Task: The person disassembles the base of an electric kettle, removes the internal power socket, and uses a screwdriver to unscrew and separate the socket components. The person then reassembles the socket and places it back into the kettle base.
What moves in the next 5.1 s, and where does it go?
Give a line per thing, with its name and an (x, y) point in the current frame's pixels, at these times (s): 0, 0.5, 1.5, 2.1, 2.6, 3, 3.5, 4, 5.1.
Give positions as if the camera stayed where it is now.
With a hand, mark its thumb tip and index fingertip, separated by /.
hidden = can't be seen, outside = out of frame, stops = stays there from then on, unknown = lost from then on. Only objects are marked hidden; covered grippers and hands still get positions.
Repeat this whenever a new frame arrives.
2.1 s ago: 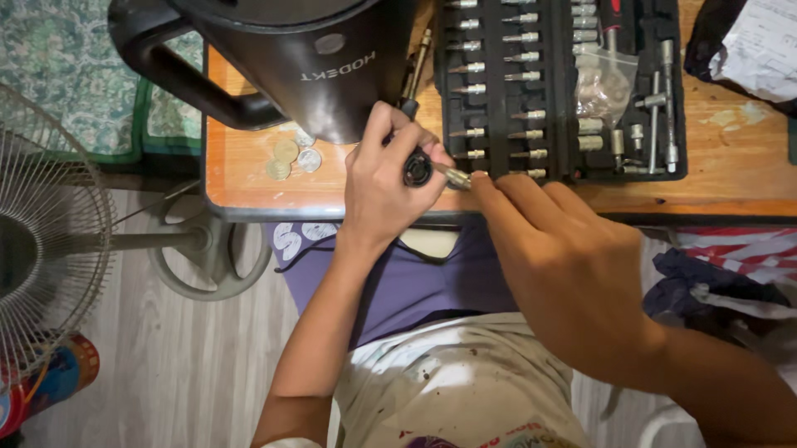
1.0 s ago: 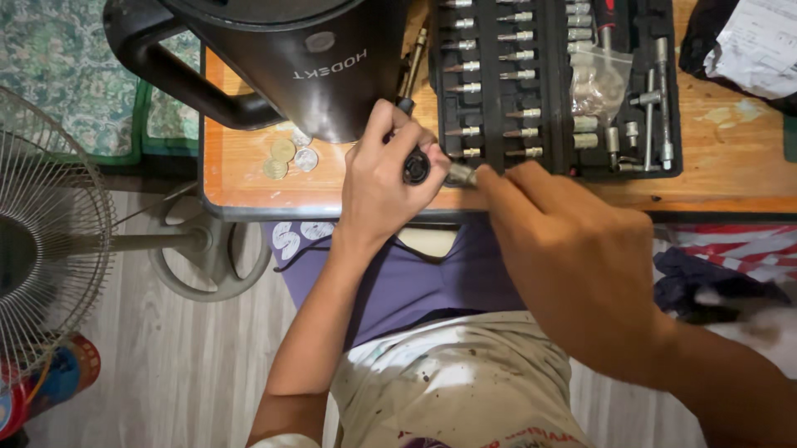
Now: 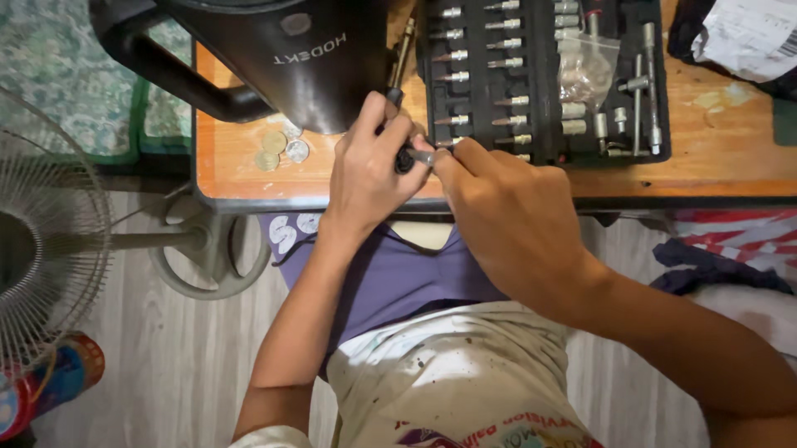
round black kettle power socket: (405, 158) (401, 162) (401, 162) (398, 160) (397, 158) (398, 160) (402, 162) (400, 163) (390, 168)
silver screwdriver with flat socket bit: (428, 158) (445, 166) (431, 163) (424, 165) (427, 159) (425, 162) (429, 163) (427, 165) (463, 153)
left hand: (424, 141)/(412, 134) (425, 142)/(412, 137) (427, 145)/(409, 141) (421, 137)/(405, 134) (423, 130)/(405, 132) (425, 132)/(406, 133) (422, 135)/(407, 134) (422, 136)/(406, 135) (444, 169)/(374, 103)
right hand: (463, 189)/(451, 172) (468, 188)/(468, 176) (459, 193)/(448, 163) (452, 205)/(440, 168) (449, 196)/(442, 164) (452, 198)/(439, 165) (447, 193)/(444, 168) (450, 201)/(440, 168) (445, 189)/(447, 160)

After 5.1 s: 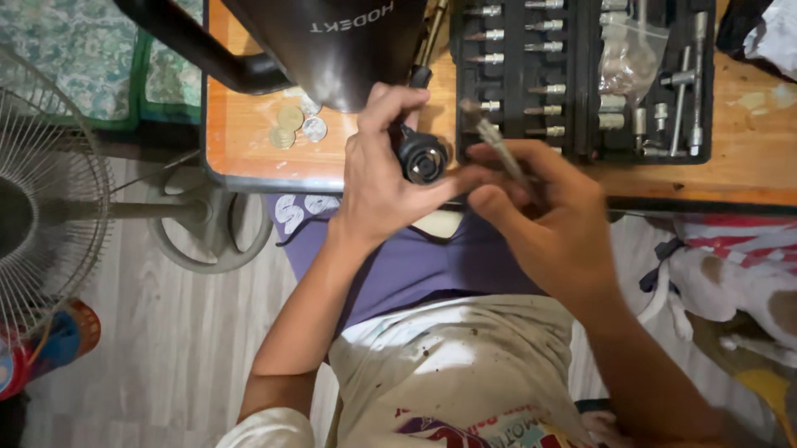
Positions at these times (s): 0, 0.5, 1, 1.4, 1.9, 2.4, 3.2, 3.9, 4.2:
round black kettle power socket: (422, 161) (422, 185) (453, 163) (463, 161) (476, 156) (451, 175) (461, 180) (450, 189) (443, 184)
silver screwdriver with flat socket bit: (502, 151) (469, 149) (489, 194) (496, 231) (522, 200) (506, 155) (482, 137) (470, 149) (463, 142)
left hand: (476, 165)/(414, 89) (458, 191)/(425, 144) (454, 207)/(455, 131) (448, 199)/(457, 125) (462, 196)/(468, 118) (443, 236)/(437, 132) (436, 242)/(433, 159) (431, 243)/(418, 167) (428, 240)/(412, 162)
right hand: (478, 188)/(483, 156) (437, 208)/(445, 174) (494, 162)/(479, 146) (478, 185)/(510, 139) (480, 179)/(491, 109) (473, 171)/(454, 135) (494, 173)/(481, 148) (484, 185)/(465, 164) (477, 178)/(463, 161)

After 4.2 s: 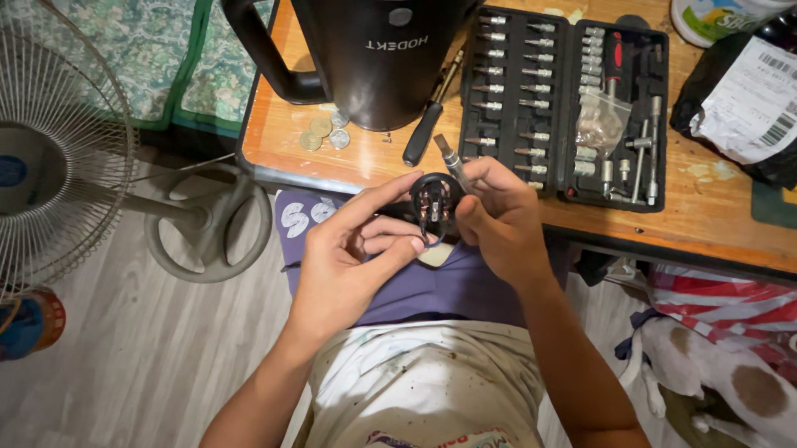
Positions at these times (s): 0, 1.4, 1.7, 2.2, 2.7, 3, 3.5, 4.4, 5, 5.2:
round black kettle power socket: (436, 200) (485, 178) (480, 186) (479, 190) (473, 202) (474, 206) (467, 204) (455, 204) stops
silver screwdriver with flat socket bit: (457, 171) (519, 138) (515, 146) (513, 150) (502, 161) (502, 165) (498, 162) (486, 168) (505, 172) (508, 171)
left hand: (418, 243)/(413, 176) (453, 240)/(449, 241) (450, 246)/(443, 252) (453, 252)/(446, 257) (448, 260)/(438, 264) (450, 263)/(442, 268) (442, 257)/(437, 257) (444, 233)/(445, 175) (449, 237)/(442, 178) (448, 235)/(441, 183)
right hand: (465, 199)/(454, 189) (526, 175)/(497, 161) (522, 188)/(502, 176) (524, 194)/(490, 185) (515, 196)/(490, 190) (516, 205)/(490, 187) (509, 199)/(487, 190) (490, 200)/(480, 193) (494, 201)/(496, 189) (491, 201)/(491, 187)

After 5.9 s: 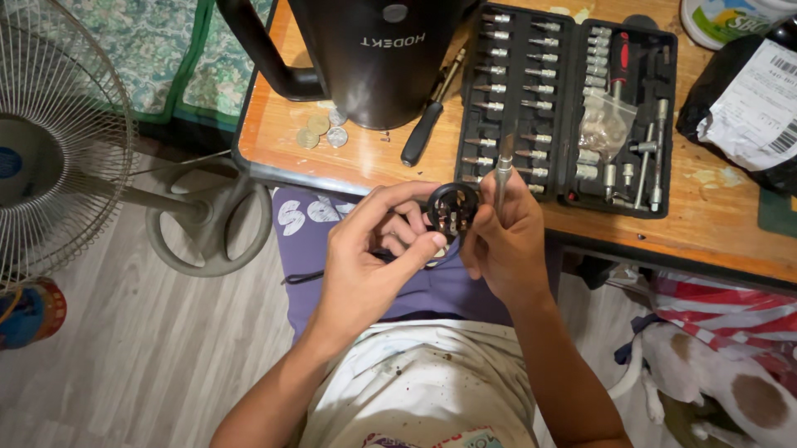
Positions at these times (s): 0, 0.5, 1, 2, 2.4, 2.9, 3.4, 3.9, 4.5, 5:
round black kettle power socket: (453, 209) (454, 208) (457, 217) (460, 221) (457, 221) (453, 220) (450, 216) (446, 218) (431, 219) (405, 200)
silver screwdriver with flat socket bit: (503, 175) (503, 177) (514, 188) (516, 192) (515, 190) (508, 187) (501, 180) (497, 179) (475, 179) (497, 237)
left hand: (440, 241)/(433, 190) (438, 242)/(435, 190) (438, 248)/(434, 198) (437, 246)/(413, 231) (436, 245)/(411, 234) (434, 243)/(411, 233) (432, 242)/(420, 236) (431, 246)/(413, 199) (420, 250)/(430, 191) (398, 225)/(404, 173)
right hand: (488, 205)/(487, 198) (487, 202)/(482, 192) (489, 217)/(499, 204) (492, 224)/(501, 209) (491, 225)/(499, 213) (486, 223)/(494, 213) (482, 215)/(482, 207) (480, 216)/(483, 211) (464, 211)/(464, 208) (506, 255)/(500, 236)

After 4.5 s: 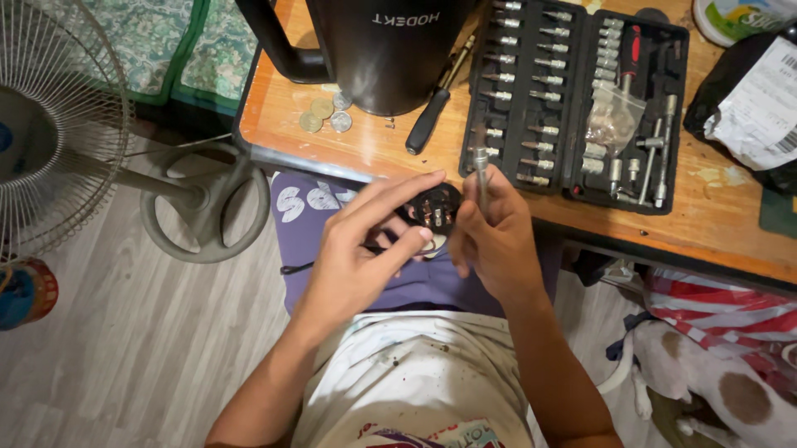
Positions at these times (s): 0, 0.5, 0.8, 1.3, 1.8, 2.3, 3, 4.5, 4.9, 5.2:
round black kettle power socket: (435, 208) (409, 187) (414, 195) (414, 193) (413, 192) (427, 198) (416, 201) (425, 209) stops
silver screwdriver with flat socket bit: (481, 168) (501, 228) (476, 237) (465, 242) (465, 240) (472, 236) (459, 240) (476, 249) (468, 249) (468, 242)
left hand: (424, 238)/(436, 179) (402, 212)/(409, 159) (403, 218)/(412, 168) (408, 221)/(410, 160) (407, 221)/(408, 162) (418, 219)/(423, 167) (408, 219)/(416, 173) (414, 227)/(422, 183) (413, 228)/(428, 191) (416, 227)/(425, 190)
right hand: (469, 200)/(469, 198) (510, 246)/(504, 227) (487, 260)/(486, 231) (477, 261)/(474, 231) (478, 263)/(480, 232) (478, 254)/(482, 228) (470, 261)/(471, 236) (480, 270)/(483, 243) (475, 271)/(476, 242) (474, 272)/(477, 242)

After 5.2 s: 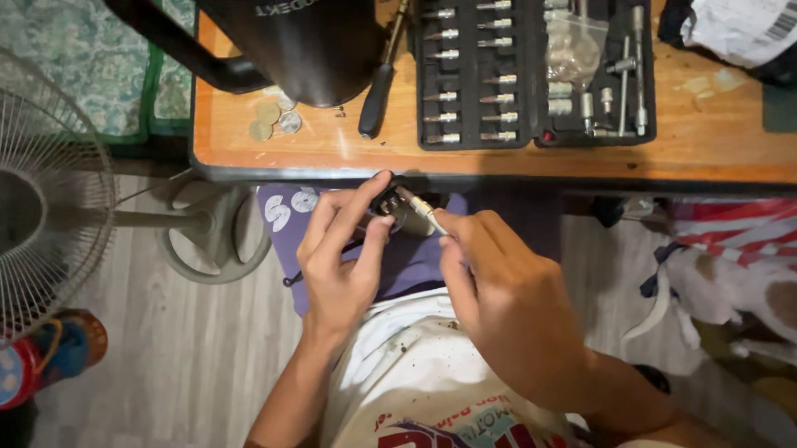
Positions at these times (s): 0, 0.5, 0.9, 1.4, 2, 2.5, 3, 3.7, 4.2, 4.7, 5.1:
round black kettle power socket: (390, 202) (387, 201) (382, 194) (420, 226) (374, 238) (345, 231) (357, 228) (363, 233) stops
silver screwdriver with flat socket bit: (433, 220) (429, 213) (430, 224) (443, 194) (414, 213) (408, 220) (420, 245) stops
left hand: (384, 215)/(381, 176) (381, 221)/(382, 190) (373, 211)/(385, 192) (391, 234)/(396, 237) (375, 255)/(332, 214) (362, 248)/(319, 211) (371, 240)/(333, 210) (374, 237)/(344, 219) stops
right hand: (446, 249)/(442, 218) (441, 257)/(436, 219) (437, 244)/(433, 214) (436, 251)/(423, 196) (389, 264)/(385, 207) (393, 252)/(390, 206) (433, 262)/(428, 238) (423, 264)/(421, 239) stops

